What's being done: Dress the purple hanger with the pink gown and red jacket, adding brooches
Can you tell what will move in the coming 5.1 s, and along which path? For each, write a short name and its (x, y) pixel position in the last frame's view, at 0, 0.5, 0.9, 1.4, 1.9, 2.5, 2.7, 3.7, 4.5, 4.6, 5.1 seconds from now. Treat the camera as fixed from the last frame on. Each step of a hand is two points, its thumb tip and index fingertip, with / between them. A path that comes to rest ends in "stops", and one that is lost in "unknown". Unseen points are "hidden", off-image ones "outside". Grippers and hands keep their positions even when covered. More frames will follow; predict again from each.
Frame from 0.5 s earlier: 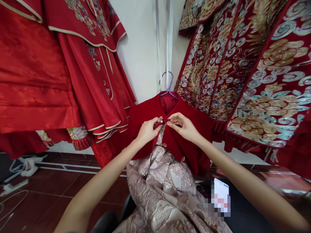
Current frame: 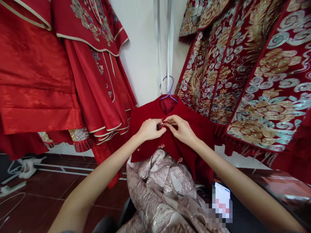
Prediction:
red velvet jacket: (170, 138) (170, 138) (170, 136) (171, 135) (170, 135) (172, 137) (172, 129) (174, 131) (169, 137) stops
left hand: (163, 128)/(163, 128) (166, 126)/(164, 128) (166, 124)/(163, 128) (167, 125)/(166, 127) (169, 124)/(167, 124) (168, 126)/(170, 125) (165, 126)/(168, 126) (155, 136)/(163, 131) (153, 140)/(146, 132) (152, 139)/(146, 132) (150, 139)/(146, 133)
right hand: (167, 125)/(165, 122) (168, 124)/(167, 119) (167, 123)/(169, 115) (167, 124)/(171, 117) (167, 123)/(170, 115) (168, 123)/(173, 116) (171, 138)/(176, 129) (171, 147)/(174, 145) (159, 149)/(161, 146) (159, 149)/(160, 147) (154, 134)/(154, 132)

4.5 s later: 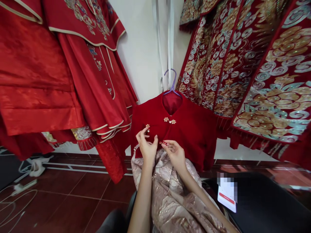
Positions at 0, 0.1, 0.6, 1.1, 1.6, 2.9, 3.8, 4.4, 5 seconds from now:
left hand: (156, 136)/(149, 129) (155, 136)/(148, 129) (153, 136)/(148, 130) (153, 131)/(150, 128) (151, 131)/(151, 128) (148, 151)/(146, 148) (152, 152)/(149, 148) (150, 149)/(148, 147) (141, 149)/(141, 147)
right hand: (162, 145)/(164, 142) (162, 145)/(164, 143) (157, 131)/(157, 128) (154, 128)/(153, 127) (154, 127)/(152, 126) (168, 153)/(168, 151) (155, 149)/(154, 147) (152, 145)/(150, 145) (158, 150)/(156, 150)

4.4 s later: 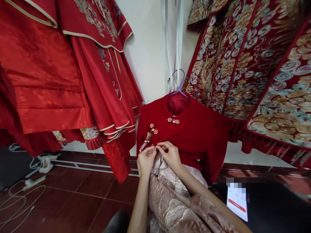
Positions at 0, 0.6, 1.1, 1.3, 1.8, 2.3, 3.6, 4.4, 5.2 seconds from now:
left hand: (156, 150)/(155, 147) (148, 149)/(147, 147) (156, 151)/(156, 149) (157, 152)/(156, 149) (158, 152)/(156, 150) (159, 152)/(156, 151) (159, 131)/(161, 130) (180, 123)/(179, 122) (156, 113)/(161, 102)
right hand: (158, 146)/(157, 145) (166, 151)/(163, 151) (163, 152)/(162, 149) (162, 151)/(161, 149) (162, 151)/(160, 149) (163, 151)/(161, 149) (167, 157)/(169, 156) (167, 158)/(172, 160) (185, 119)/(193, 103)

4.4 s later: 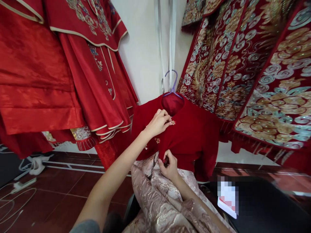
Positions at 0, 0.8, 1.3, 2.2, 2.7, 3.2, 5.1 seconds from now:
red velvet jacket: (176, 135) (173, 137) (207, 137) (139, 147) stops
pink brocade gown: (163, 186) (163, 186) (163, 186) (169, 165) (167, 169) (166, 169) (168, 170)
left hand: (173, 124)/(171, 123) (149, 114)/(155, 103) (137, 107)/(137, 105) (134, 113)/(137, 103) (152, 109)/(152, 111) (139, 127)/(140, 129) (161, 120)/(162, 120)
right hand: (159, 159)/(165, 161) (178, 120)/(185, 104) (222, 112)/(220, 115) (219, 121)/(211, 123) (219, 108)/(217, 103) (223, 110)/(221, 108) (201, 102)/(198, 101)

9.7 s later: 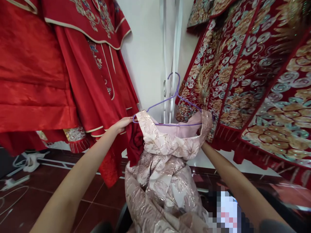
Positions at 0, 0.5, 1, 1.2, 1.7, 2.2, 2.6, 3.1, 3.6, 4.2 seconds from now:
red velvet jacket: (135, 142) (135, 142) (176, 120) (181, 121) (219, 154) (180, 148) (182, 147) (175, 144) stops
left hand: (141, 120)/(139, 120) (140, 117)/(137, 119) (131, 107)/(132, 105) (140, 113)/(140, 110) (136, 110)/(134, 108) (166, 125)/(165, 121) (164, 129)/(166, 125) (164, 126)/(163, 124) (163, 130)/(165, 127) (167, 130)/(166, 129)

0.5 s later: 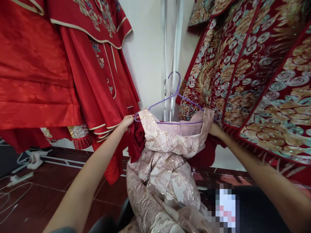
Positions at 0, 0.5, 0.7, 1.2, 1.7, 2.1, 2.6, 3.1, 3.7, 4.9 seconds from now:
red velvet jacket: (136, 141) (177, 119) (182, 120) (219, 152) (181, 146) (183, 146) (176, 142) stops
left hand: (141, 116)/(139, 118) (133, 106)/(133, 104) (142, 112)/(142, 109) (138, 109)/(136, 107) (167, 124)/(166, 120) (165, 128)/(167, 124) (165, 125)/(164, 123) (164, 129)/(166, 126) (168, 128)/(167, 128) (167, 129)/(167, 129)
right hand: (205, 117)/(204, 120) (212, 108)/(212, 108) (219, 104)/(222, 102) (222, 119)/(238, 118) (174, 132)/(179, 138) (177, 133)/(181, 126) (170, 127)/(169, 123) (171, 126)/(168, 123) (171, 127)/(169, 123) (169, 128)/(169, 120)

